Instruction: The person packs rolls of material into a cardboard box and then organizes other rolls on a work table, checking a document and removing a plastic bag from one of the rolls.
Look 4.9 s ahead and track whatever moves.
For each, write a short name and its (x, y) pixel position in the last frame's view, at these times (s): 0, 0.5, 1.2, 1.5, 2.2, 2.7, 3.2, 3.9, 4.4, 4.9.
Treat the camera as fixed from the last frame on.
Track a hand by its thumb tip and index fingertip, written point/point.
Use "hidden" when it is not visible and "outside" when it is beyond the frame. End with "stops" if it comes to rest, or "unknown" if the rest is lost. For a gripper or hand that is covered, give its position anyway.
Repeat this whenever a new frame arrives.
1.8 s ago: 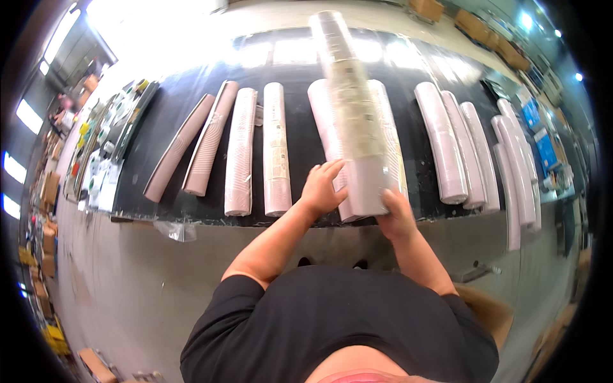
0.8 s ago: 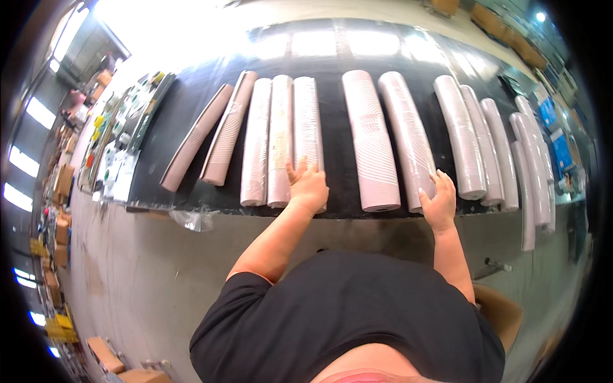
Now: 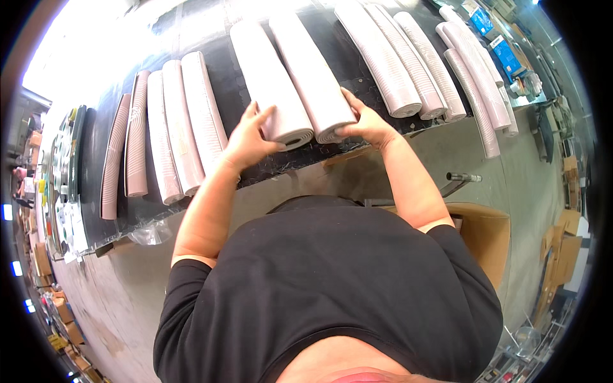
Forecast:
thick pink wrapped mat roll: (270, 84) (259, 61) (254, 86) (253, 56) stops
thick pink mat roll with label: (311, 77) (312, 56) (296, 65) stops
pink wrapped mat roll: (379, 57) (379, 57) (379, 57) (379, 57) (358, 57) (362, 57) (363, 55) (368, 58) (361, 56) (362, 56)
pink wrapped mat roll: (410, 60) (410, 60) (410, 60) (408, 61) (393, 65) stops
pink wrapped mat roll: hidden hidden (518, 117) (518, 117) (518, 117) (510, 99) (501, 95) (550, 106) (407, 47) (408, 42)
left hand: (280, 147)/(273, 105) (237, 74)/(242, 74) (301, 95)/(291, 79) (376, 84)/(355, 78) (356, 76)/(346, 77) (359, 81)/(349, 76) (360, 86)/(347, 75) (374, 87)/(357, 80) (381, 87)/(359, 83) (386, 89)/(357, 82)
right hand: (339, 132)/(341, 90) (348, 65)/(337, 56) (411, 125)/(424, 120) (416, 105)/(439, 106) (445, 99)/(453, 89) (514, 127)/(518, 141) (509, 125)/(502, 125) (557, 122)/(564, 130) (453, 92)/(446, 89) (456, 90)/(444, 87)

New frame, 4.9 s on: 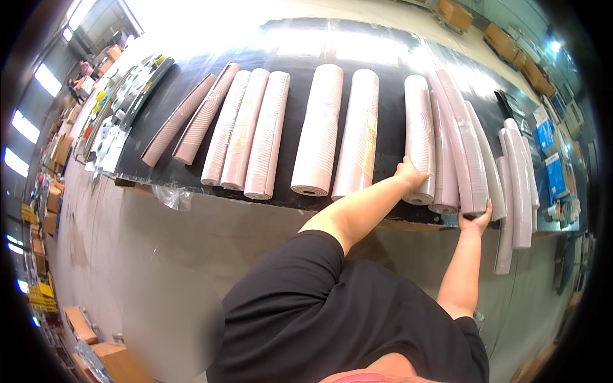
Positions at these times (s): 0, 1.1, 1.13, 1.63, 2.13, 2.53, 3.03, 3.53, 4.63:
pink wrapped mat roll with label: (506, 215) (506, 215) (506, 215) (504, 219) (487, 180) stops
pink wrapped mat roll: (420, 139) (405, 139) (404, 142) (444, 129) stops
pink wrapped mat roll: (443, 153) (430, 150) (429, 153) (437, 136) stops
pink wrapped mat roll: (487, 158) (487, 158) (487, 158) (481, 166) (470, 161) (466, 160) (465, 159) (465, 156) hidden
pink wrapped mat roll: (465, 140) (454, 154) (452, 157) (449, 151) stops
pink wrapped mat roll: (519, 187) (519, 187) (519, 187) (519, 187) (513, 189) (504, 185) (502, 183) (503, 178) (503, 178)
left hand: (428, 178)/(407, 161) (401, 182)/(385, 157) (400, 181)/(384, 156) (478, 189)/(497, 185) (468, 183)/(487, 185) (463, 183)/(485, 183) (463, 181)/(485, 180) (462, 181)/(482, 179) unknown
right hand: (490, 200)/(481, 193) (454, 190)/(460, 186) (453, 189)/(460, 186) (507, 262)/(512, 273) (509, 240)/(505, 238) (508, 226)/(500, 232) (506, 224)/(496, 228) (514, 236)/(510, 237) (512, 224)/(511, 227)

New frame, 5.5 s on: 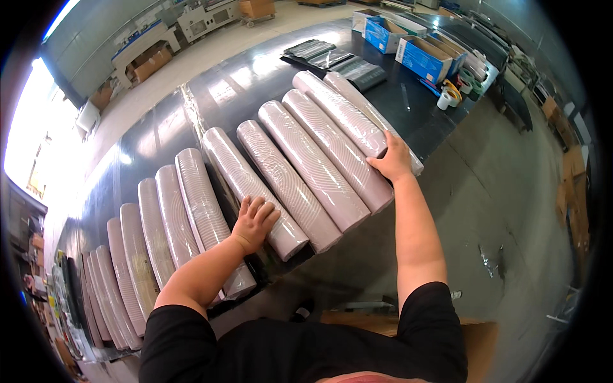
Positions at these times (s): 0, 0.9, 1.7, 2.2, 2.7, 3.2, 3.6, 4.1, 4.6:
pink wrapped mat roll with label: (286, 183) (286, 183) (286, 181) (314, 236) (348, 219) (252, 287) (157, 314) (119, 321) (102, 337)
pink wrapped mat roll: (251, 190) (257, 189) (250, 192) (249, 188) (296, 173) stops
pink wrapped mat roll: (340, 112) (365, 133) (323, 150) (323, 150) (323, 150) (323, 150) (323, 150) hidden hidden
left hand: (268, 227)/(277, 212) (271, 228)/(282, 210) (273, 242)/(275, 214) (285, 213)/(243, 198) (322, 214)/(313, 194) (218, 364)/(227, 343) (181, 371)/(184, 358) (166, 375)/(162, 358) outside/(145, 382)
right hand: (372, 159)/(389, 131) (410, 187)/(423, 167) (321, 249)/(335, 229) (356, 308)/(354, 284) (363, 339)/(370, 301) (274, 380)/(282, 342) outside/(184, 361) outside/(164, 361) outside/(134, 366)

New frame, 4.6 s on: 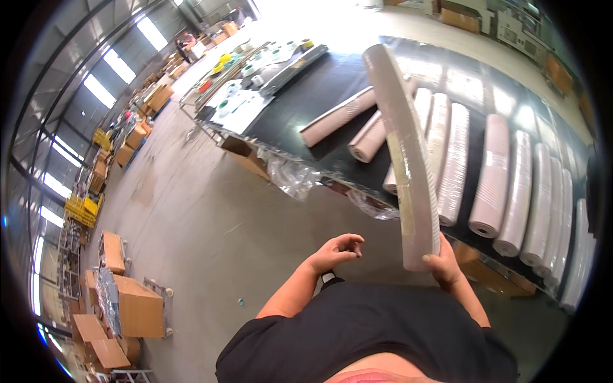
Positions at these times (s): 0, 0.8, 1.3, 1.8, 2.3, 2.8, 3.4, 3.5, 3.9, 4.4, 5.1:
pink wrapped mat roll with label: (409, 155) (288, 110) (295, 106) (297, 106) (298, 108) stops
left hand: (354, 258)/(363, 242) (219, 203)/(219, 198) (208, 174)/(214, 172) (224, 92)/(226, 93) (245, 92)/(245, 92) stops
right hand: (424, 258)/(420, 228) (273, 137)/(278, 136) (276, 133)/(289, 135) (274, 134)/(291, 139) (276, 134)/(292, 142) stops

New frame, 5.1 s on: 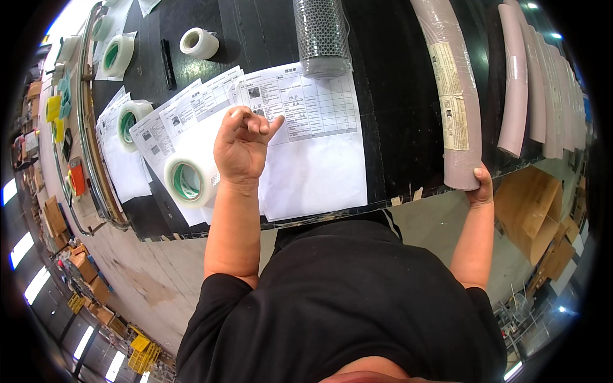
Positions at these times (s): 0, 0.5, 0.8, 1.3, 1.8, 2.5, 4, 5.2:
left hand: (234, 113)/(246, 114) (237, 115)/(250, 115) (238, 115)/(249, 116) (233, 108)/(245, 107) (237, 114)/(249, 113) (235, 117)/(247, 117) (231, 128)/(241, 126) (236, 126)/(249, 122)

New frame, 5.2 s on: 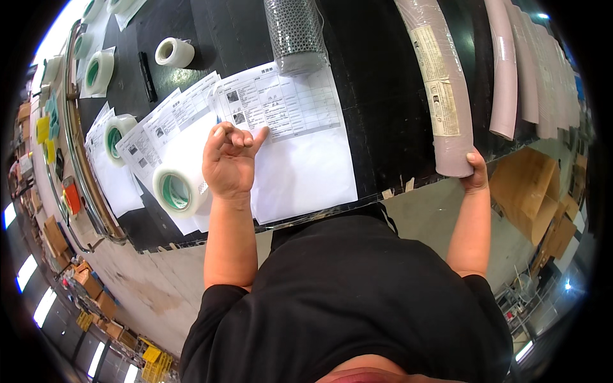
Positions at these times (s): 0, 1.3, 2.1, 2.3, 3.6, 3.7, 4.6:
pink wrapped mat roll with label: (441, 75) (442, 71) (442, 70) (441, 69) (531, 86) (586, 180) hidden
left hand: (217, 133)/(229, 128) (219, 146)/(231, 140) (222, 146)/(235, 142) (220, 145)/(234, 140) (507, 160)/(523, 118) (503, 162)/(522, 120) unknown

